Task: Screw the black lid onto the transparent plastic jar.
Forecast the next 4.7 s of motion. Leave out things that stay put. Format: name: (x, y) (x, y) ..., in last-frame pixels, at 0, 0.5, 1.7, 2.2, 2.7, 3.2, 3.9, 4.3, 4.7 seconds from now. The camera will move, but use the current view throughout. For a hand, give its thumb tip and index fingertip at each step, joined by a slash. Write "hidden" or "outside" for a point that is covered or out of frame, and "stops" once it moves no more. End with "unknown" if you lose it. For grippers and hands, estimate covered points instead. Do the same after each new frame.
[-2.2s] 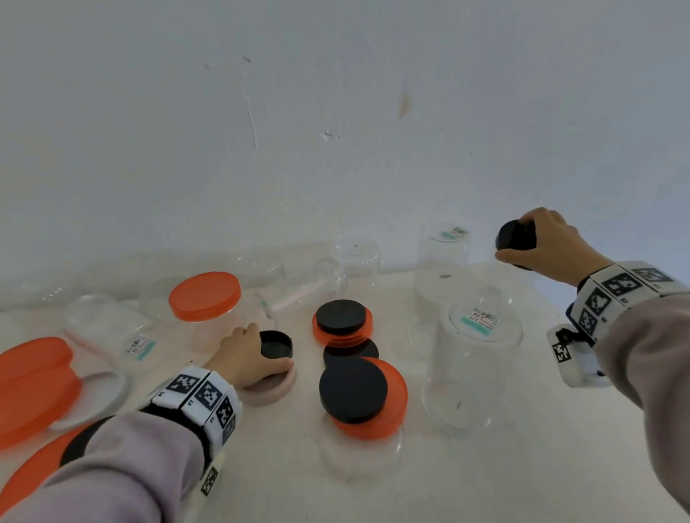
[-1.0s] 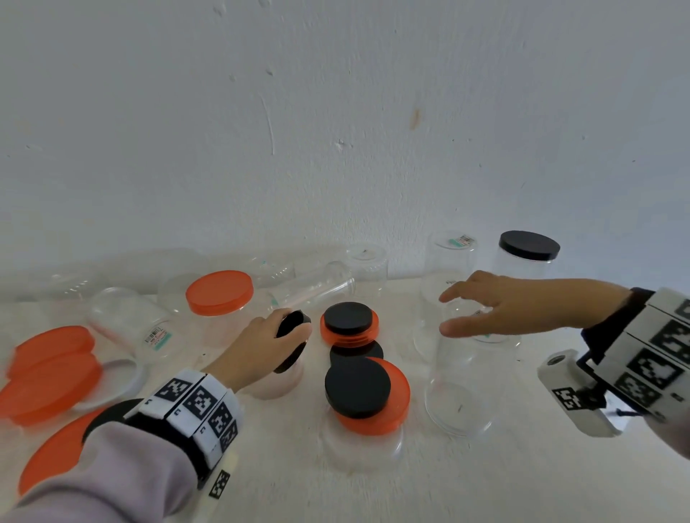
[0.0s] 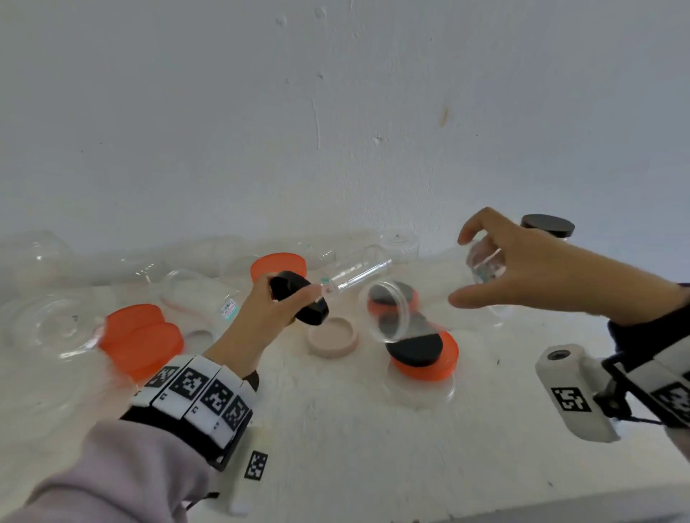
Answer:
black screw lid: (299, 298) (257, 269) (320, 303) (318, 313) stops
transparent plastic jar: (437, 289) (366, 331) (329, 363) stops
left hand: (322, 287)/(301, 284) (258, 256)/(265, 261) (330, 322)/(308, 281) (325, 336)/(310, 278) (327, 362)/(309, 296) (336, 374)/(316, 305) stops
right hand: (446, 305)/(452, 246) (361, 368)/(365, 361) (310, 380)/(321, 299) (312, 378)/(324, 299) (328, 347)/(321, 270) (306, 344)/(277, 293) (306, 345)/(277, 301) (274, 337)/(302, 299) (289, 344)/(287, 303)

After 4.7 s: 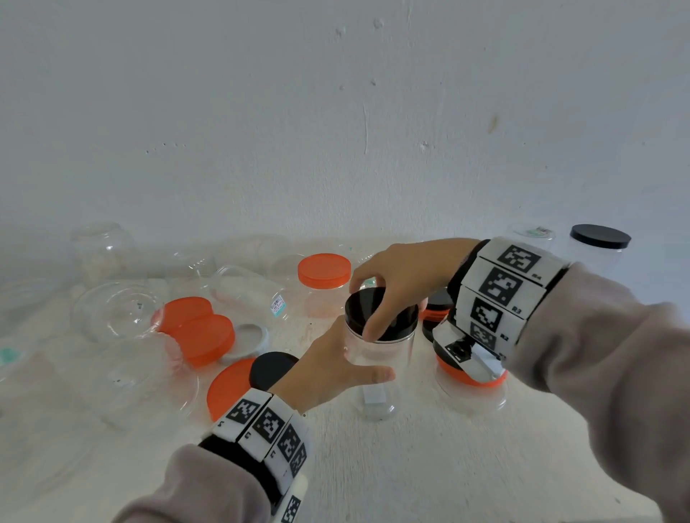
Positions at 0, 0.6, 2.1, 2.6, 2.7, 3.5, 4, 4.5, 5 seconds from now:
right hand: (357, 339)/(348, 300) (349, 336)/(353, 299) (364, 345)/(344, 300) (360, 340)/(343, 303) (344, 331)/(354, 298) (371, 346)/(337, 306) (372, 343)/(339, 300) (368, 342)/(336, 300) (353, 336)/(344, 301)

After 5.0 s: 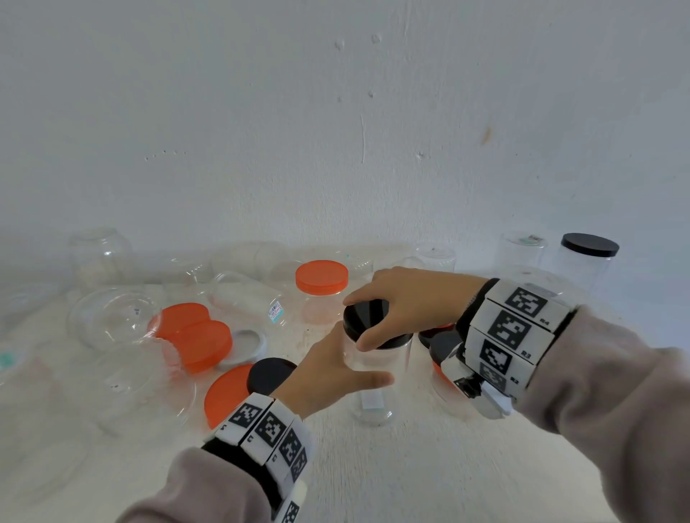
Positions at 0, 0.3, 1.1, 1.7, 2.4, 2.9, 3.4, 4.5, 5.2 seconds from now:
black screw lid: (377, 322) (380, 325) (478, 275) (653, 250) (633, 251) hidden hidden (633, 263) (633, 263)
transparent plastic jar: (375, 376) (379, 377) (445, 329) (647, 278) (626, 281) (621, 289) stops
black screw lid: (442, 346) (442, 346) (442, 346) (442, 346) (442, 346) (442, 346) (459, 360) (356, 280) (338, 279)
transparent plastic jar: (521, 254) (521, 254) (521, 254) (521, 254) (521, 254) (521, 254) (532, 240) (441, 294) (375, 315)
left hand: (393, 373)/(371, 309) (395, 374)/(372, 312) (391, 381)/(377, 320) (389, 334)/(366, 302) (406, 352)/(378, 317) (465, 330)/(448, 305) (483, 384)/(461, 326) (383, 262)/(368, 268) (361, 269)/(350, 262)
right hand: (351, 341)/(342, 307) (346, 335)/(346, 318) (431, 291)/(422, 262) (616, 268)/(624, 250) (591, 259)/(604, 250) (502, 243)/(513, 222) (510, 246)/(512, 211) (450, 278)/(446, 288) (386, 396)/(384, 342)

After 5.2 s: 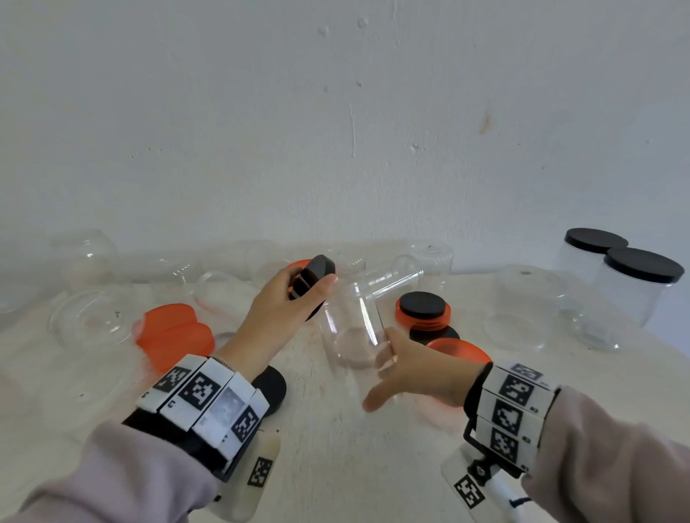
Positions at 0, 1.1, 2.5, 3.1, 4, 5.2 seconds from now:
black screw lid: (313, 284) (363, 314) (353, 319) stops
transparent plastic jar: (353, 321) (355, 374) stops
left hand: (334, 273)/(323, 265) (384, 337)/(363, 276) (367, 380)/(352, 308) stops
right hand: (362, 408)/(367, 349) (351, 378)/(351, 304) (345, 345)/(311, 300) (344, 345)/(304, 305) (349, 350)/(304, 313) (327, 350)/(331, 305)

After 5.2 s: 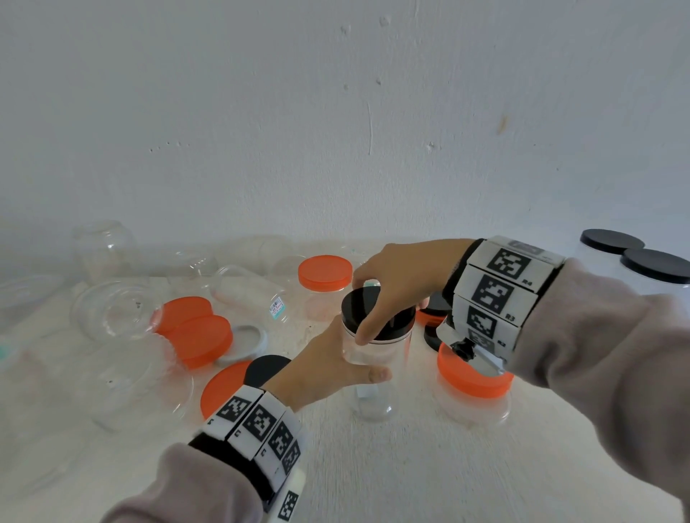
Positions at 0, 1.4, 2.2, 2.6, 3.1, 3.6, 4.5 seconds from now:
right hand: (354, 341)/(354, 298) (348, 343)/(365, 303) (352, 344)/(356, 300) (362, 349)/(353, 301) (372, 346)/(336, 301) (382, 350)/(337, 304) (355, 341)/(353, 301)

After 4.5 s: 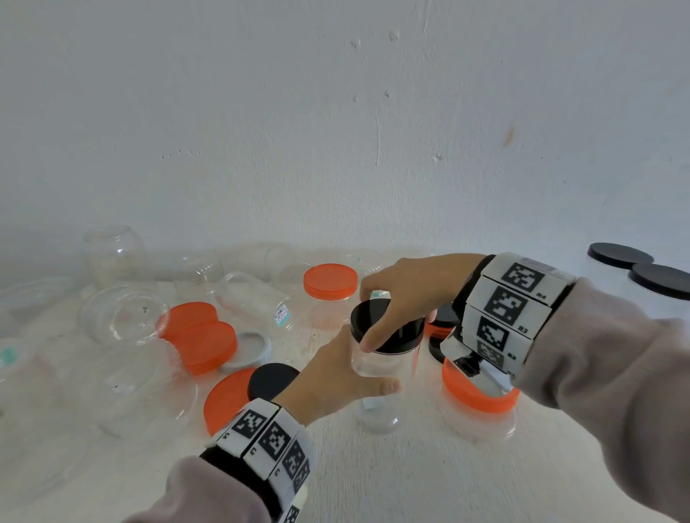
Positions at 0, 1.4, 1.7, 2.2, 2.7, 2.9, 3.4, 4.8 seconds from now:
black screw lid: (387, 326) (386, 326) (386, 326) (387, 325) (387, 326) (387, 327) (385, 327) (420, 336)
transparent plastic jar: (383, 382) (383, 383) (383, 382) (383, 381) (383, 382) (383, 383) (381, 383) (414, 389)
left hand: (402, 382)/(381, 315) (403, 380)/(377, 313) (403, 380)/(377, 312) (402, 380)/(377, 310) (403, 380)/(378, 312) (402, 381)/(381, 318) (403, 382)/(379, 313) (359, 405)/(352, 347)
right hand: (361, 353)/(359, 311) (377, 358)/(344, 313) (356, 351)/(355, 306) (351, 349)/(367, 314) (350, 342)/(354, 304) (365, 355)/(347, 303) (361, 349)/(352, 303) (411, 365)/(386, 303)

